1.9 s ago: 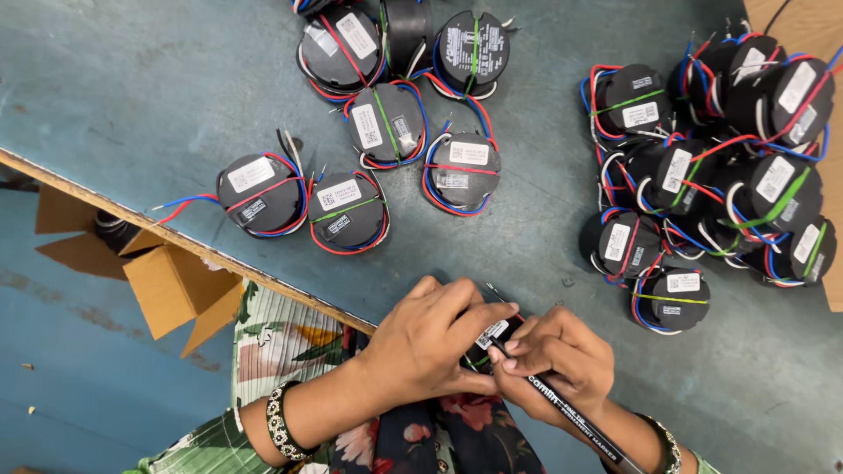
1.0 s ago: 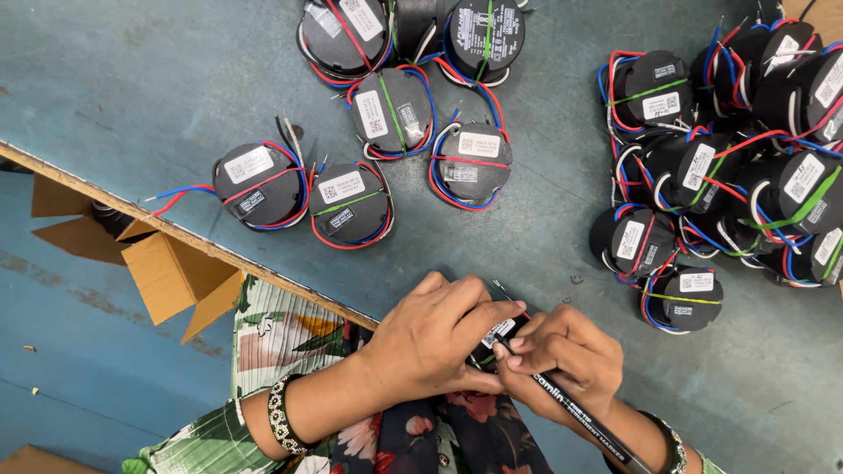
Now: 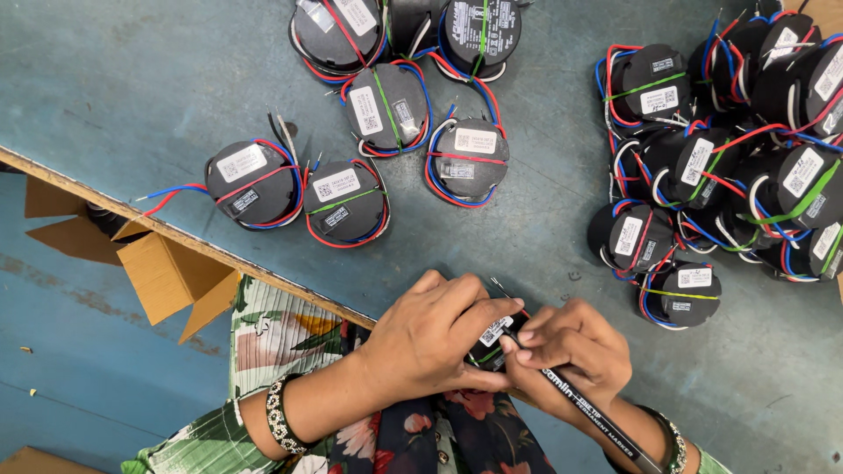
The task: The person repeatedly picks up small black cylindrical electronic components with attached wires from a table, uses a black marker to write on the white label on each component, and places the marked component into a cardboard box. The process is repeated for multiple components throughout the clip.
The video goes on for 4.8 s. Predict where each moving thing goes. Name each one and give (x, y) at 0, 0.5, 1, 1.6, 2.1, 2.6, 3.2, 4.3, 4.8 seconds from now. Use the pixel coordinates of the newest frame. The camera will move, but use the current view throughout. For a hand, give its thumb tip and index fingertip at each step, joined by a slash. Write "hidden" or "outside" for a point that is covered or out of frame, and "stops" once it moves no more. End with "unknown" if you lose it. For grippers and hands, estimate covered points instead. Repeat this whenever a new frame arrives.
black marker pen: (584, 407) (576, 408) (579, 403) (584, 404) (583, 405) (591, 415) (641, 413) (683, 440) (768, 438)
black round component with green band: (494, 337) (495, 338) (494, 337) (496, 338) (495, 338) (500, 333) (739, 9) (767, 19) (767, 19)
black round component with green band and printed face: (481, 28) (481, 28) (481, 28) (481, 28) (481, 28) (481, 28) (481, 28) (537, 270) (557, 267)
black round component with red band: (470, 157) (470, 157) (470, 157) (470, 157) (470, 157) (470, 157) (470, 157) (443, 275) (448, 259)
left hand: (500, 392)/(513, 304) (496, 396)/(514, 307) (501, 392)/(516, 306) (502, 390)/(516, 306) (502, 390)/(515, 307) (507, 371)/(515, 295) outside (541, 241)/(606, 192) (544, 296)/(582, 245)
right hand: (503, 344)/(530, 356) (499, 342)/(525, 357) (500, 342)/(525, 355) (504, 340)/(531, 355) (502, 340)/(529, 353) (518, 353)/(546, 372) (522, 333)/(551, 352) (572, 340)/(602, 361) (676, 312)/(702, 333)

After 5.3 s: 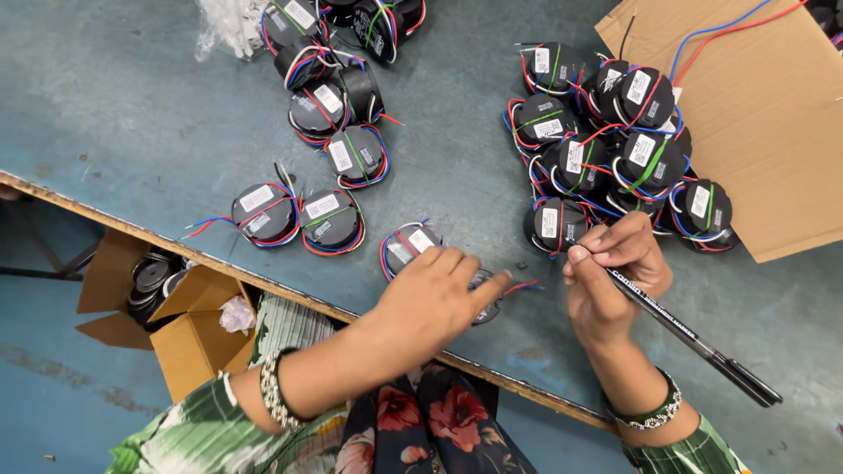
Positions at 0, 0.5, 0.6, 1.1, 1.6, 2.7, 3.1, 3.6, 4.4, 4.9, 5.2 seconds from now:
black marker pen: (678, 327) (683, 328) (682, 327) (653, 336) (647, 336) (539, 375) stops
black round component with green band and printed face: (479, 298) (478, 281) (475, 301) (485, 306) (484, 310) (470, 313) stops
left hand: (470, 308)/(514, 269) (486, 336)/(515, 298) (467, 373)/(501, 335) (492, 346)/(497, 274) (486, 352)/(494, 267) (469, 362)/(477, 284) (471, 361)/(479, 291) stops
right hand: (579, 249)/(604, 261) (579, 249)/(604, 260) (574, 251)/(600, 261) (549, 270)/(575, 281) (542, 275)/(567, 286) (477, 344)/(501, 352) stops

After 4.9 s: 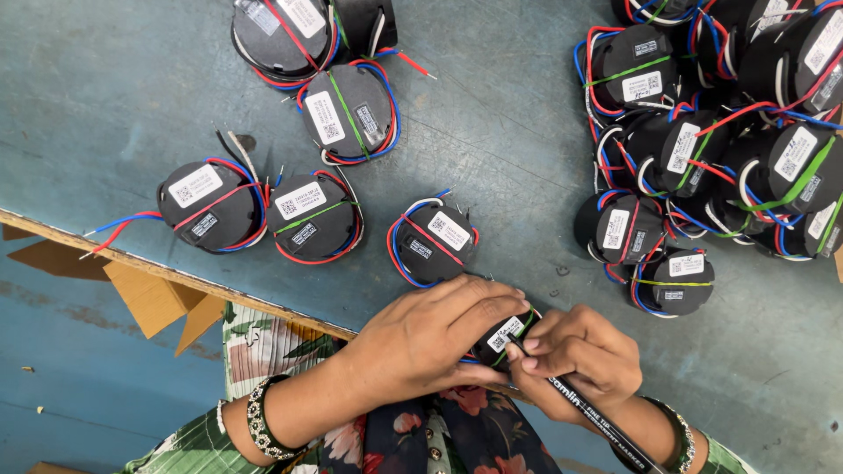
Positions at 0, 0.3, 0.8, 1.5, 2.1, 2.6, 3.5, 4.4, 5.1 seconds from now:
black marker pen: (589, 411) (587, 411) (593, 407) (596, 407) (595, 409) (647, 402) (712, 402) (597, 427) (578, 414)
black round component with green band and printed face: (506, 334) (506, 334) (504, 334) (504, 334) (503, 334) (495, 331) outside stops
black round component with red band: (435, 242) (435, 242) (435, 242) (435, 242) (435, 242) (435, 242) (435, 242) (493, 331) (494, 332)
left hand: (499, 386)/(520, 306) (503, 385)/(520, 305) (498, 387)/(520, 307) (499, 385)/(518, 306) (496, 386)/(518, 306) (505, 385)/(519, 303) (580, 160)/(562, 27) (493, 376)/(515, 306) (489, 379)/(508, 304)
right hand: (510, 346)/(538, 361) (510, 350)/(539, 365) (513, 343)/(539, 356) (514, 341)/(542, 356) (514, 341)/(542, 356) (555, 322)/(588, 345) (575, 311)/(611, 331) (498, 355)/(527, 367) (491, 359)/(518, 367)

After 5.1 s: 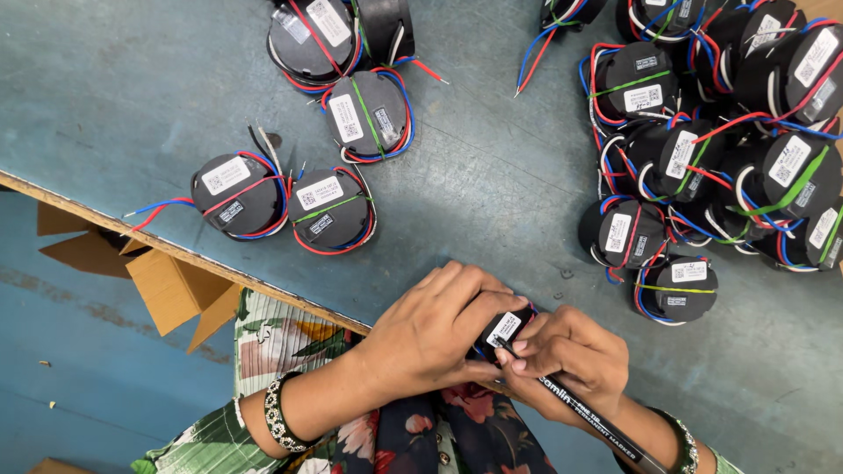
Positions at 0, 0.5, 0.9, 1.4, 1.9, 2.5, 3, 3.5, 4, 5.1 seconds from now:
black marker pen: (585, 413) (583, 412) (589, 411) (588, 411) (587, 411) (586, 406) (584, 406) (589, 406) (593, 405) (682, 384)
left hand: (497, 378)/(516, 301) (497, 380)/(517, 300) (497, 379)/(515, 300) (498, 379)/(516, 301) (496, 383)/(513, 304) (498, 385)/(517, 302) (500, 384)/(516, 301) (500, 387)/(517, 302) (500, 382)/(516, 299) (705, 3)/outside
right hand: (499, 359)/(525, 367) (497, 357)/(524, 365) (502, 354)/(531, 364) (502, 355)/(529, 363) (502, 354)/(530, 363) (505, 349)/(533, 361) (505, 349)/(533, 361) (507, 346)/(536, 358) (509, 345)/(538, 357) (559, 301)/(590, 319)

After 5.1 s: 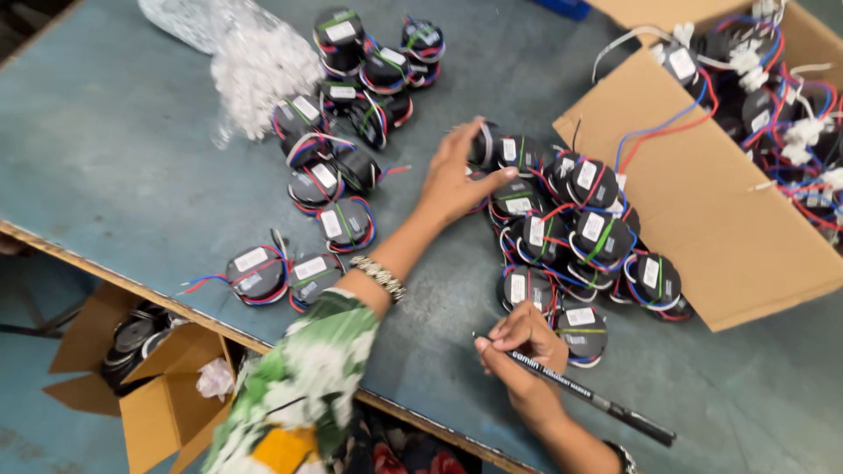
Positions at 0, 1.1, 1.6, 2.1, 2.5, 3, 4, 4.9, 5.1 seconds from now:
black marker pen: (574, 387) (575, 351) (586, 317) (584, 323) (575, 321) (546, 315) (527, 309) stops
black round component with green band: hidden (452, 143) (432, 240) (420, 307) (435, 330) stops
stack of black round components with green band: (386, 71) (390, 117) (398, 110) stops
left hand: (512, 175)/(477, 116) (440, 180)/(467, 127) (438, 290)/(455, 220) (405, 283)/(438, 309) (419, 288)/(408, 278) (350, 352)/(355, 336) (359, 281)/(356, 258) (364, 302)/(363, 274) (357, 298)/(355, 270)
right hand: (483, 344)/(504, 351) (491, 324)/(510, 325) (512, 308)/(530, 305) (510, 312)/(526, 309) (501, 312)/(518, 307) (493, 337)/(500, 323) (491, 322)/(498, 316) stops

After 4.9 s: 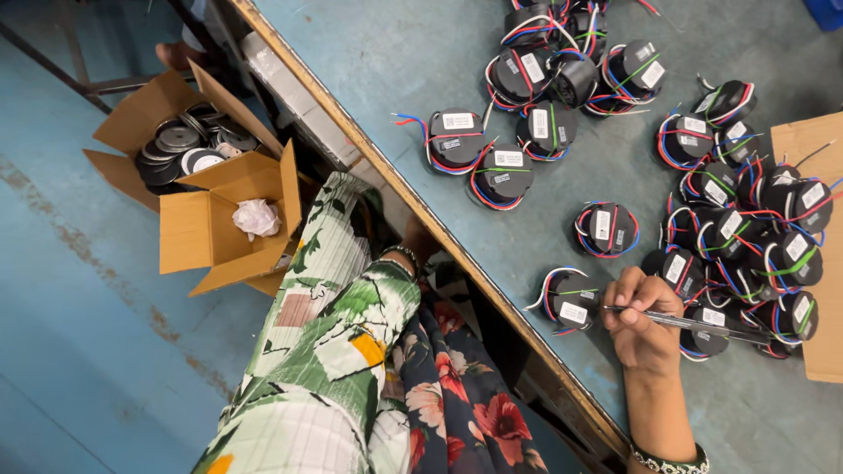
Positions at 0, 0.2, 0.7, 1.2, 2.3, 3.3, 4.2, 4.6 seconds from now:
black marker pen: (688, 324) (684, 322) (687, 322) (682, 333) (778, 382) (775, 386) (681, 425) (632, 415)
black round component with green band: (572, 299) (572, 299) (572, 299) (572, 299) (609, 331) (606, 329) (568, 331) (563, 340)
left hand: (427, 246)/(439, 220) (423, 239)/(434, 213) (395, 296)/(403, 282) (457, 310)/(463, 302) (591, 352)/(656, 337) (579, 272)/(663, 272) (571, 367)/(601, 303) (562, 371)/(588, 309)
right hand: (628, 315)/(638, 310) (627, 314)/(635, 313) (616, 308)/(631, 304) (611, 323)/(625, 318) (703, 388)/(713, 378) (704, 380)/(717, 373) (575, 361)/(599, 372) (559, 361)/(586, 372)

